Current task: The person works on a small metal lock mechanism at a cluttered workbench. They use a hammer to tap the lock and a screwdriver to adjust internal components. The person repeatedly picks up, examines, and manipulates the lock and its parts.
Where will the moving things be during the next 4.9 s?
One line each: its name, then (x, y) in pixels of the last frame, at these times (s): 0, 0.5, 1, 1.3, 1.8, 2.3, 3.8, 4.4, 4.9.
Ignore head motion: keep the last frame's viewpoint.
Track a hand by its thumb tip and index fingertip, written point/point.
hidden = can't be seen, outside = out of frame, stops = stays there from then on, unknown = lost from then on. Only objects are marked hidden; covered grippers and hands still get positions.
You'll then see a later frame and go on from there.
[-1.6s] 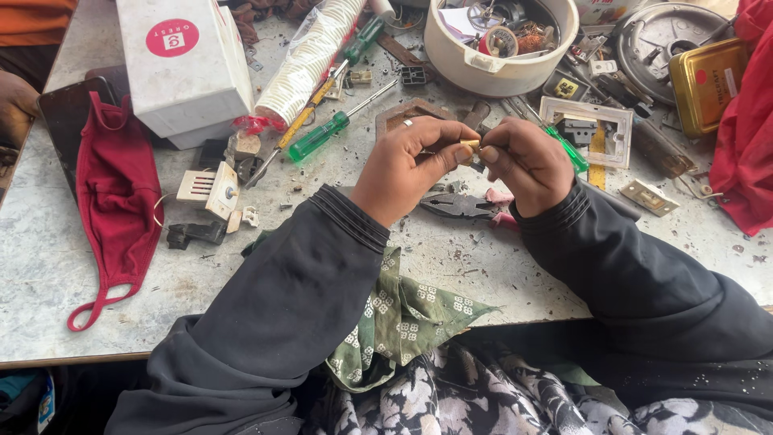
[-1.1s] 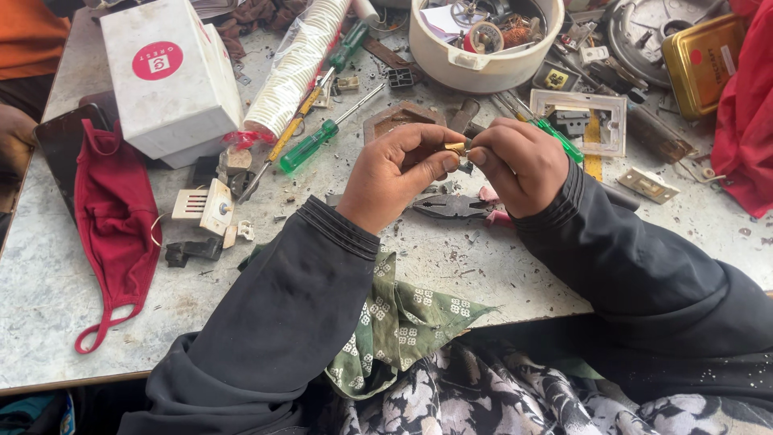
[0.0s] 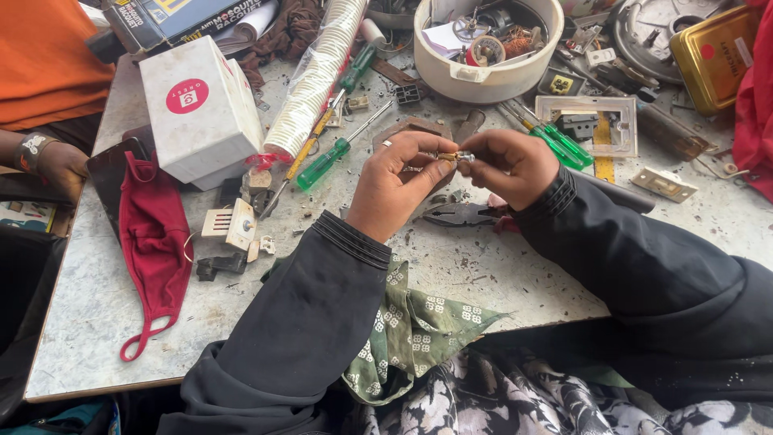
hammer with dark metal handle: (582, 181) (582, 181) (582, 181) (582, 181) (582, 181) (582, 181) (499, 150) (509, 116) (482, 161)
small brass and steel lock mechanism: (454, 156) (438, 153) (438, 156) (436, 154) (431, 149) (427, 145) (432, 164) stops
left hand: (446, 166)/(449, 149) (446, 166)/(451, 144) (444, 166)/(451, 145) (442, 163)/(448, 143) (446, 169)/(445, 139) (421, 157)/(421, 136) (428, 178)/(426, 167) stops
right hand: (469, 167)/(462, 154) (556, 103)/(553, 93) unknown

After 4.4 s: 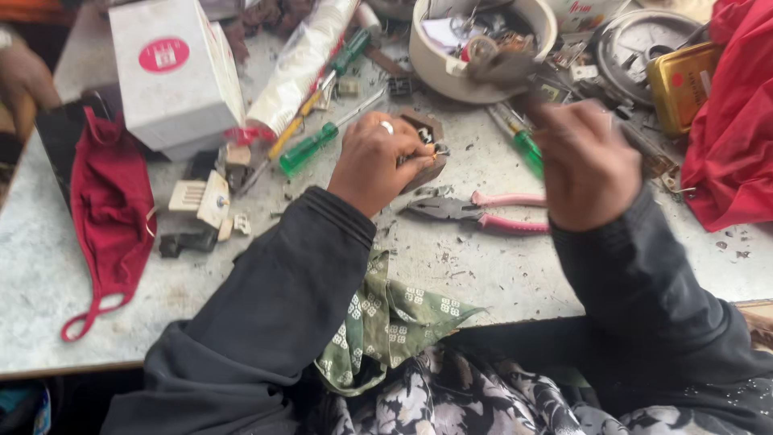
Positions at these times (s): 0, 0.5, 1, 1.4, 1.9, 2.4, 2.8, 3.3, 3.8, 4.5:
hammer with dark metal handle: (546, 106) (499, 152) (524, 132) (509, 148) (538, 161) (579, 179) stops
small brass and steel lock mechanism: (435, 149) (439, 150) (439, 144) (424, 125) (438, 134) (445, 133) (452, 146) (448, 149) (453, 152) (461, 164)
left hand: (429, 162)/(426, 153) (431, 166)/(428, 159) (429, 160)/(427, 150) (418, 125)/(424, 124) (427, 133)/(434, 125) (441, 149)/(446, 130) (447, 161)/(452, 139) (447, 161)/(449, 143) (450, 163)/(449, 151) (458, 172)/(460, 157)
right hand: (541, 136)/(510, 100) (524, 154)/(508, 136) (518, 153)/(507, 110) (507, 158)/(507, 127) (451, 159)/(454, 141) (466, 173)/(474, 148) (467, 167)/(469, 152) (467, 170)/(464, 153) (466, 174)/(472, 160) (467, 174)/(457, 176)

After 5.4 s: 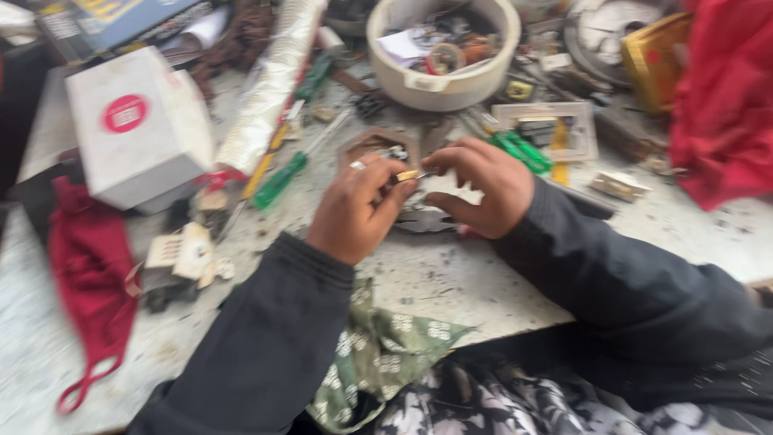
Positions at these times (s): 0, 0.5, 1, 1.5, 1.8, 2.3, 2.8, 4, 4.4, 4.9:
small brass and steel lock mechanism: (409, 175) (410, 177) (422, 187) (422, 190) (413, 185) (433, 186) (425, 174) (425, 177) (428, 188) (428, 174)
left hand: (410, 184)/(402, 173) (410, 183)/(404, 176) (420, 187)/(425, 193) (416, 191)/(423, 193) (403, 177)/(401, 191) (422, 197)/(429, 166) (422, 189)/(420, 168) (420, 188)/(421, 173) (420, 190)/(431, 173) (422, 189)/(425, 168)
right hand: (432, 200)/(430, 165) (431, 197)/(427, 176) (435, 203)/(431, 191) (441, 200)/(435, 204) (433, 195)/(427, 184) (440, 189)/(436, 177) (446, 188)/(435, 172) (443, 188)/(438, 171) (444, 188)/(432, 185) (446, 188)/(444, 176)

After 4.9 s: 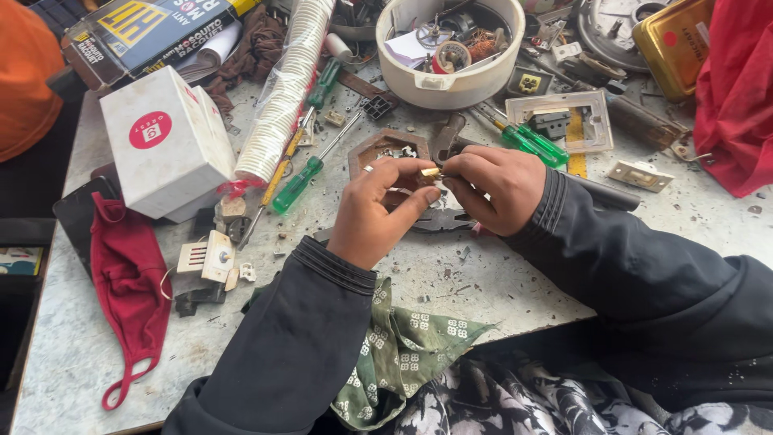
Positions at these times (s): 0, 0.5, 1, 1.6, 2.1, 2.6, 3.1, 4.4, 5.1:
small brass and steel lock mechanism: (432, 174) (441, 185) (437, 181) (425, 174) (408, 182) (389, 188) (395, 199) (404, 203) (377, 162)
left hand: (427, 190)/(429, 168) (427, 197)/(435, 176) (428, 195)/(433, 175) (422, 187)/(424, 173) (408, 188)/(418, 174) (429, 185)/(428, 176) (432, 194)/(427, 188) (425, 196)/(422, 187) (379, 173)/(392, 156)
right hand: (452, 187)/(449, 175) (457, 186)/(453, 196) (458, 171)/(460, 199) (447, 192)/(447, 175) (447, 183)/(450, 170) (440, 201)/(440, 176) (450, 175)/(446, 181) (440, 203)/(441, 192) outside

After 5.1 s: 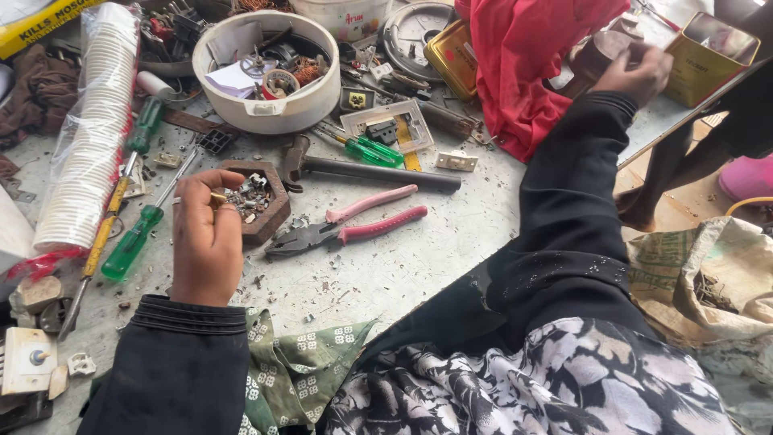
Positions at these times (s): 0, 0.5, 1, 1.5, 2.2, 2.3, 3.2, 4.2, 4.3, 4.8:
hammer with dark metal handle: (368, 174) (368, 174) (368, 174) (368, 174) (347, 178) (349, 175) (275, 202) (304, 147) (308, 168) (361, 138)
small brass and steel lock mechanism: (219, 197) (206, 211) (238, 209) (250, 210) (251, 203) (250, 205) (237, 207) (239, 203) (239, 208) (250, 208)
left hand: (225, 209)/(235, 187) (236, 200)/(230, 190) (250, 209)/(243, 196) (244, 196)/(239, 188) (254, 195)/(251, 189) (253, 197)/(250, 187) (254, 197)/(249, 196) (251, 200)/(248, 199) (251, 202)/(247, 199) (268, 199)/(268, 186)
right hand: (626, 44)/(635, 46) (540, 15)/(542, 7) (268, 201)/(261, 187) (303, 177)/(293, 161) (341, 179)/(345, 159) (340, 170)/(349, 154) (332, 182)/(295, 147) (359, 160)/(317, 140) (351, 168)/(313, 147) (326, 186)/(309, 173)

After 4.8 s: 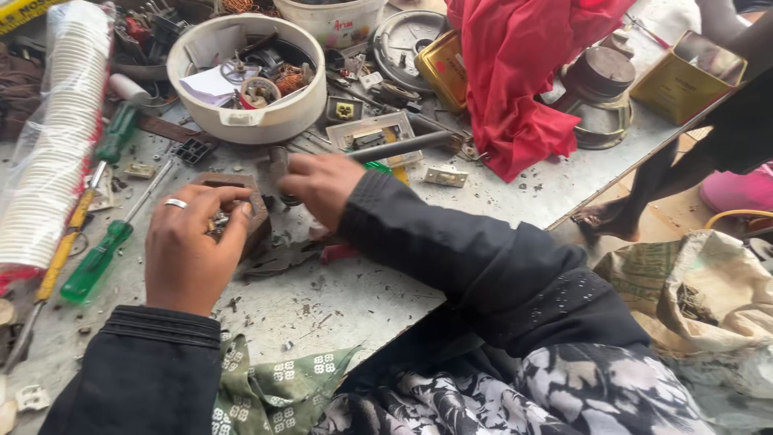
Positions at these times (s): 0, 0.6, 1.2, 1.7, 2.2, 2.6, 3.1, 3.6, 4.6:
small brass and steel lock mechanism: (221, 220) (217, 225) (212, 231) (207, 236) (213, 238) (217, 240) (223, 242) (231, 259) hidden
left hand: (241, 210)/(241, 196) (222, 220)/(220, 207) (239, 221)/(230, 207) (243, 220)/(240, 210) (266, 235)/(257, 220) (264, 239)/(265, 222) (269, 227)/(266, 216) (266, 231)/(252, 231) (262, 247)/(254, 239)
right hand: (303, 195)/(286, 181) (282, 214)/(252, 196) (277, 204)/(269, 195) (263, 218)/(261, 206) (291, 202)/(284, 211) (293, 205)/(290, 213) (278, 216)/(271, 206) (281, 204)/(281, 209) (281, 231)/(270, 223)

